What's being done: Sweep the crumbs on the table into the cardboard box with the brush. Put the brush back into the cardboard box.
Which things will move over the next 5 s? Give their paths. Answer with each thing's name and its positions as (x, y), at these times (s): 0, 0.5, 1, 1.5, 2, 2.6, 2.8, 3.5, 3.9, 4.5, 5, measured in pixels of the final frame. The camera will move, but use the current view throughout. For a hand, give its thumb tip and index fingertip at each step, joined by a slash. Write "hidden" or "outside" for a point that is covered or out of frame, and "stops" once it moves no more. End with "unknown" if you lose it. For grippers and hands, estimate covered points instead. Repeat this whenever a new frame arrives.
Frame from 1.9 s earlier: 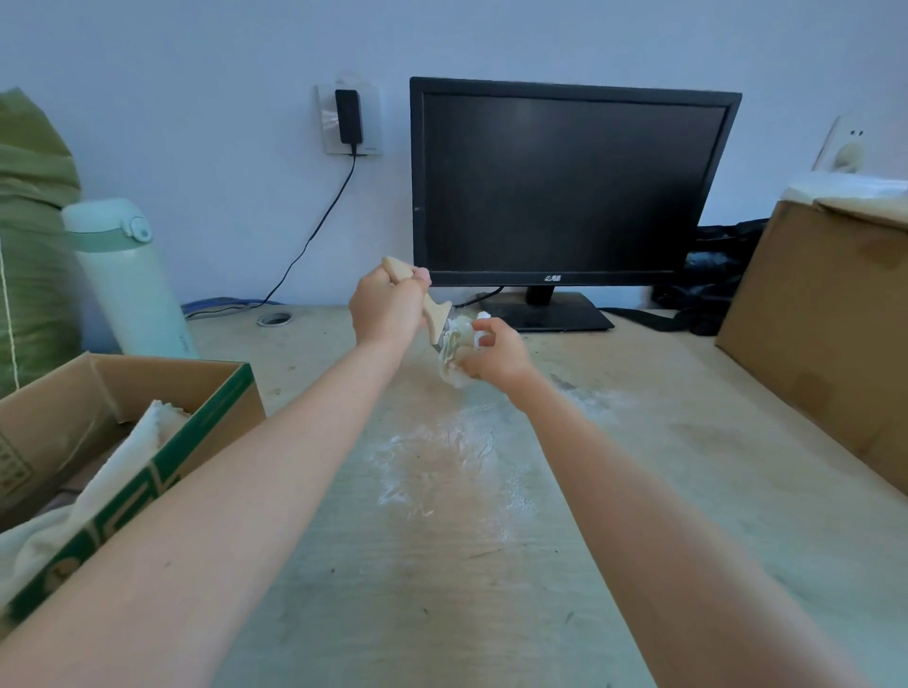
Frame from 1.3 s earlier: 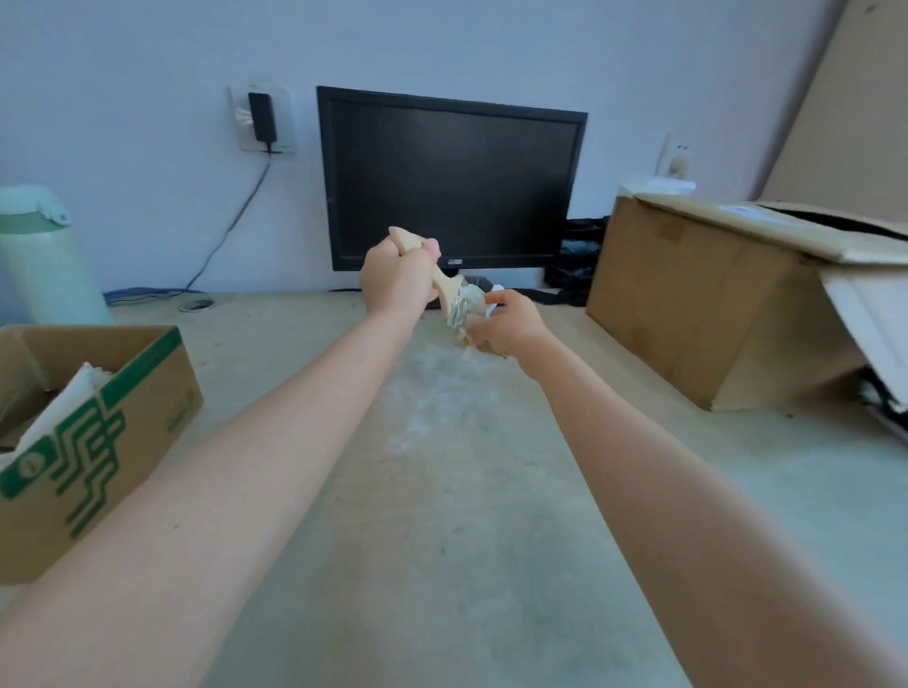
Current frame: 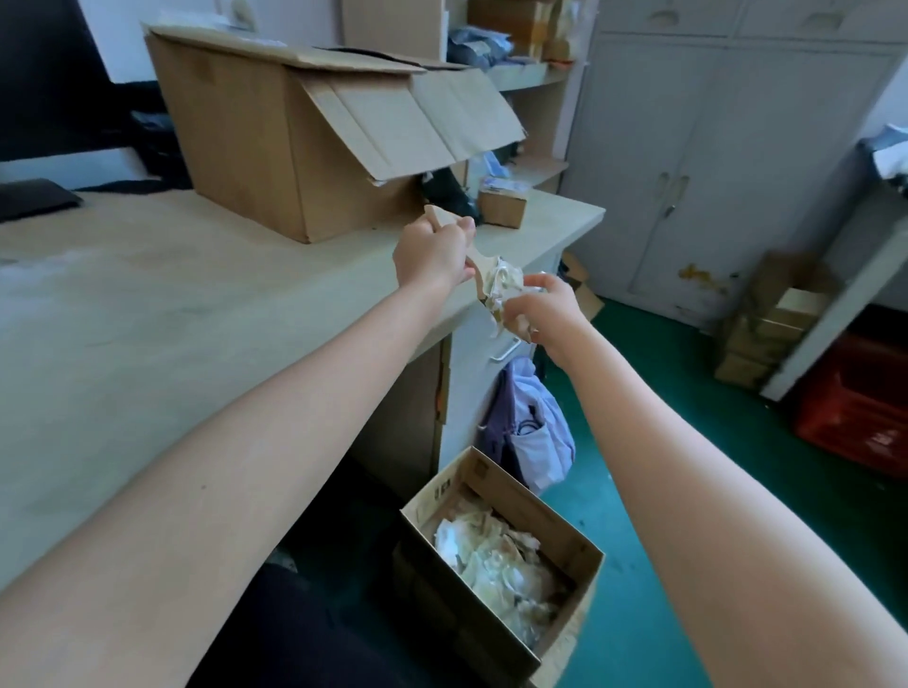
wooden paintbrush with yellow bristles: (477, 261) (496, 356) (466, 425) (471, 474) (478, 431) (456, 283) (404, 259) outside outside hidden hidden
bunch of crumpled paper scraps: (504, 292) (516, 375) (492, 456) (495, 542) (495, 542) (495, 542) (495, 542) hidden hidden hidden hidden
left hand: (464, 223)/(466, 222) (491, 325)/(494, 329) (476, 416)/(478, 419) (465, 454)/(466, 459) (468, 408)/(466, 411) (435, 271)/(434, 272) (376, 245)/(372, 252) outside outside unknown
right hand: (509, 319)/(514, 285) (521, 401)/(522, 372) (508, 478)/(505, 455) (504, 515)/(506, 494) (498, 469)/(495, 450) (447, 292)/(439, 302) (417, 273)/(414, 284) (2, 176)/outside outside unknown

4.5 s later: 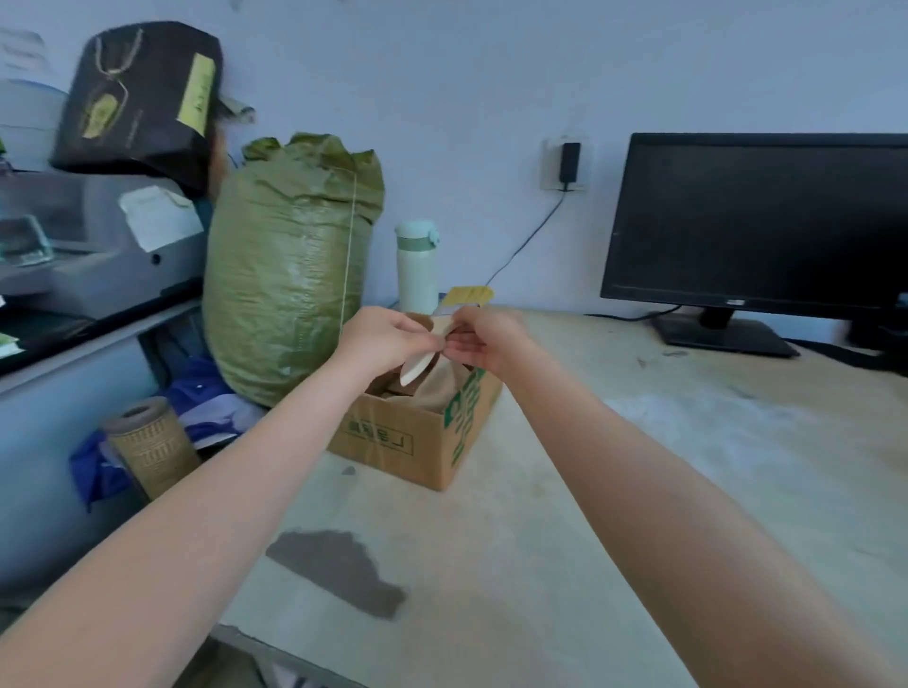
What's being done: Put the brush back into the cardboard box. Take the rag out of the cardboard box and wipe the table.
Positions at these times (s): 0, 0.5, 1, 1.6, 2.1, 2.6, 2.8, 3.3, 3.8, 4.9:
wooden paintbrush with yellow bristles: (444, 329) (404, 360) (409, 384) hidden hidden hidden hidden (424, 383) (414, 385) (414, 385)
cream rag with zigzag edges: (437, 386) (437, 386) (437, 386) (436, 359) (459, 287) (492, 288) (493, 308) (484, 331) (488, 326) (717, 361)
left hand: (447, 338)/(437, 337) (405, 380)/(384, 363) (385, 395)/(378, 376) (421, 381)/(417, 390) (425, 298)/(425, 287) (450, 359)/(461, 369) (450, 373)/(461, 380) (404, 402)/(412, 399) (464, 346)/(466, 311) (658, 349)/(635, 336)
right hand: (451, 324)/(451, 332) (417, 361)/(414, 384) (426, 376)/(434, 372) (436, 316)/(428, 320) (490, 209)/(475, 180) (507, 200)/(502, 169) (514, 231)/(501, 201) (496, 267)/(479, 245) (495, 253)/(485, 231) (781, 313)/(745, 265)

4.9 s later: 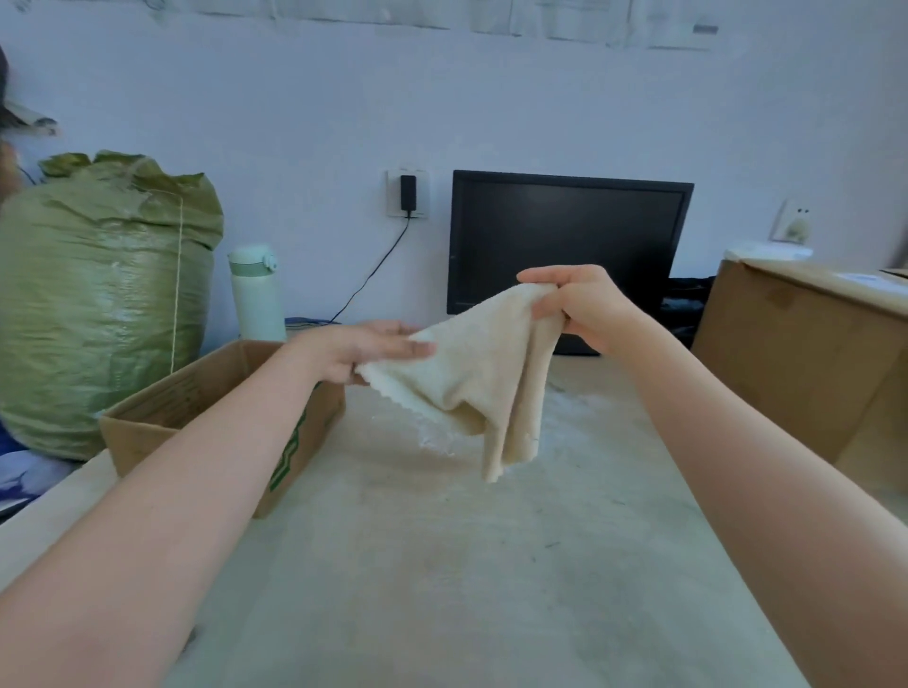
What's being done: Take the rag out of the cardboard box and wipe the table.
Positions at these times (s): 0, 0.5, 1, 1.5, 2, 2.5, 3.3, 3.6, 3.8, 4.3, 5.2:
cream rag with zigzag edges: (482, 362) (500, 346) (499, 401) (499, 410) (472, 423) (448, 472) (456, 420) (458, 417) (453, 431) (447, 427) (532, 412)
left hand: (444, 356)/(440, 346) (417, 322)/(423, 321) (429, 339)/(410, 333) (425, 378)/(419, 357) (400, 367)/(393, 369) (433, 469)/(405, 451) (448, 419)/(431, 397) (450, 416)/(436, 396) (445, 434)/(432, 411) (443, 427)/(426, 404) (529, 413)/(519, 392)
right hand: (539, 319)/(513, 282) (596, 315)/(568, 292) (593, 347)/(582, 324) (583, 375)/(582, 375) (553, 394)/(554, 403) (445, 497)/(444, 478) (456, 431)/(454, 412) (460, 429)/(457, 409) (457, 450)/(451, 424) (453, 443)/(451, 418) (538, 422)/(538, 405)

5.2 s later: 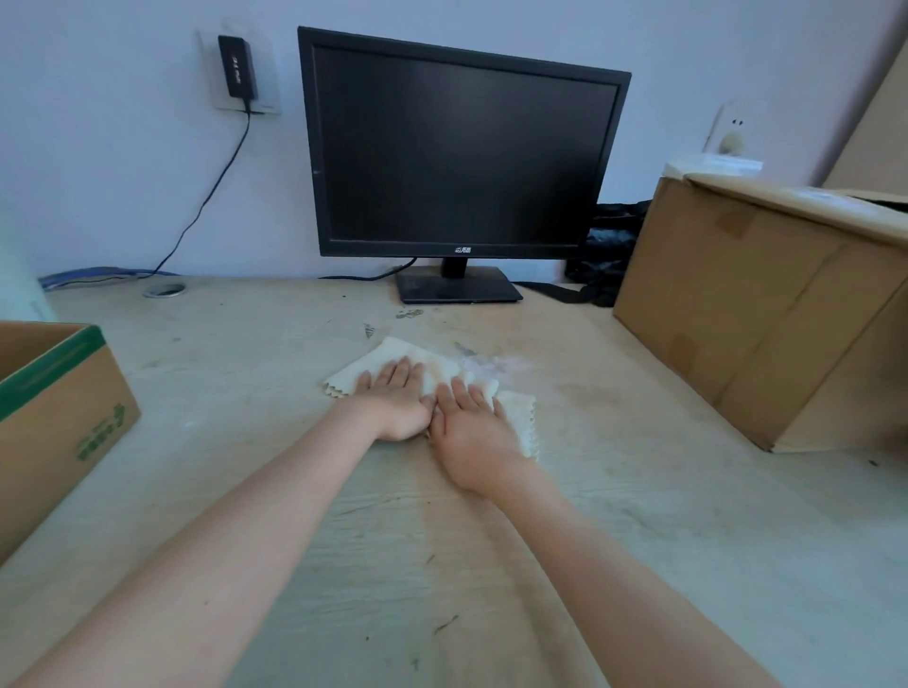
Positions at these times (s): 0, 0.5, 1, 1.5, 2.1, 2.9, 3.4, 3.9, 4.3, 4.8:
cream rag with zigzag edges: (433, 387) (491, 376) (474, 359) (418, 368) (439, 430) (545, 401) (532, 323) (476, 344) (443, 370) (448, 378)
left hand: (429, 390)/(417, 359) (483, 376)/(473, 348) (475, 367)/(462, 341) (417, 377)/(405, 353) (434, 443)/(428, 401) (555, 345)/(582, 350) (467, 308)/(475, 312) (410, 295)/(423, 292) (411, 326)/(420, 326) (420, 377)/(414, 392)
right hand: (438, 406)/(440, 379) (505, 384)/(498, 359) (489, 359)/(483, 336) (430, 371)/(427, 347) (450, 437)/(445, 398) (546, 338)/(513, 346) (541, 311)/(540, 291) (447, 323)/(442, 320) (442, 348)/(435, 329) (424, 381)/(409, 363)

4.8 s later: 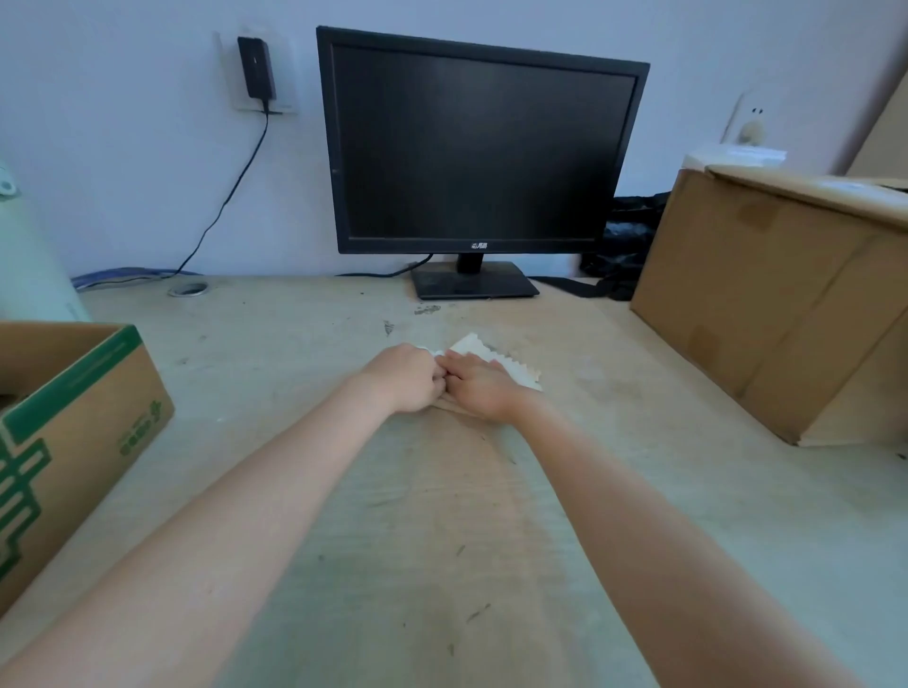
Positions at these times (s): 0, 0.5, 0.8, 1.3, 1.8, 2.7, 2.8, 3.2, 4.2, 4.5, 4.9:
cream rag with zigzag edges: (468, 373) (512, 421) (587, 416) (555, 403) (448, 434) (473, 438) (517, 420) (578, 365) (445, 379) (423, 410) (327, 470)
left hand: (441, 372)/(434, 387) (473, 424)/(486, 417) (553, 414)/(569, 402) (505, 406)/(524, 383) (432, 420)/(436, 404) (465, 393)/(449, 351) (493, 391)/(489, 347) (495, 358)/(519, 339) (429, 339)/(445, 342) (388, 376)/(420, 370) (278, 429)/(326, 417)
right hand: (444, 375)/(428, 358) (476, 436)/(478, 392) (560, 420)/(560, 384) (520, 409)/(534, 377) (443, 425)/(428, 410) (469, 433)/(476, 395) (515, 425)/(524, 384) (585, 368)/(597, 347) (439, 377)/(418, 359) (423, 409)/(401, 379) (328, 472)/(297, 437)

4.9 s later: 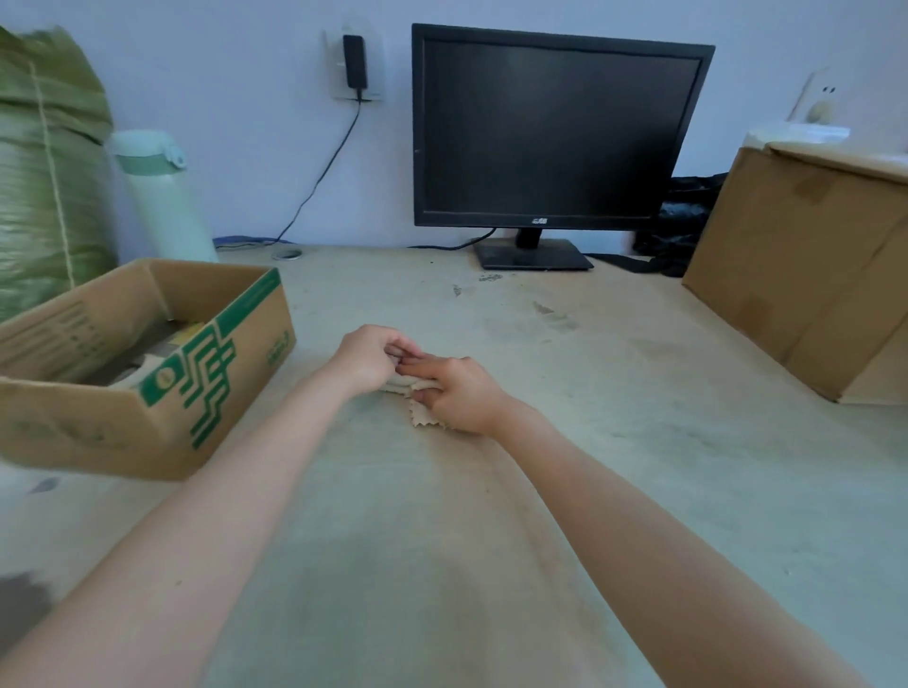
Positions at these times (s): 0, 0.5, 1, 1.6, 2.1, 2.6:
cream rag with zigzag edges: (417, 393) (384, 451) (511, 462) (582, 466) (471, 365) (123, 305)
left hand: (380, 357)/(415, 353) (346, 422)/(390, 408) (487, 442)/(502, 415) (547, 448)/(563, 432) (432, 362)/(452, 329) (104, 302)/(105, 266)
right hand: (420, 392)/(395, 365) (390, 453)/(352, 424) (524, 464)/(488, 432) (597, 490)/(575, 457) (495, 378)/(461, 347) (177, 291)/(116, 268)

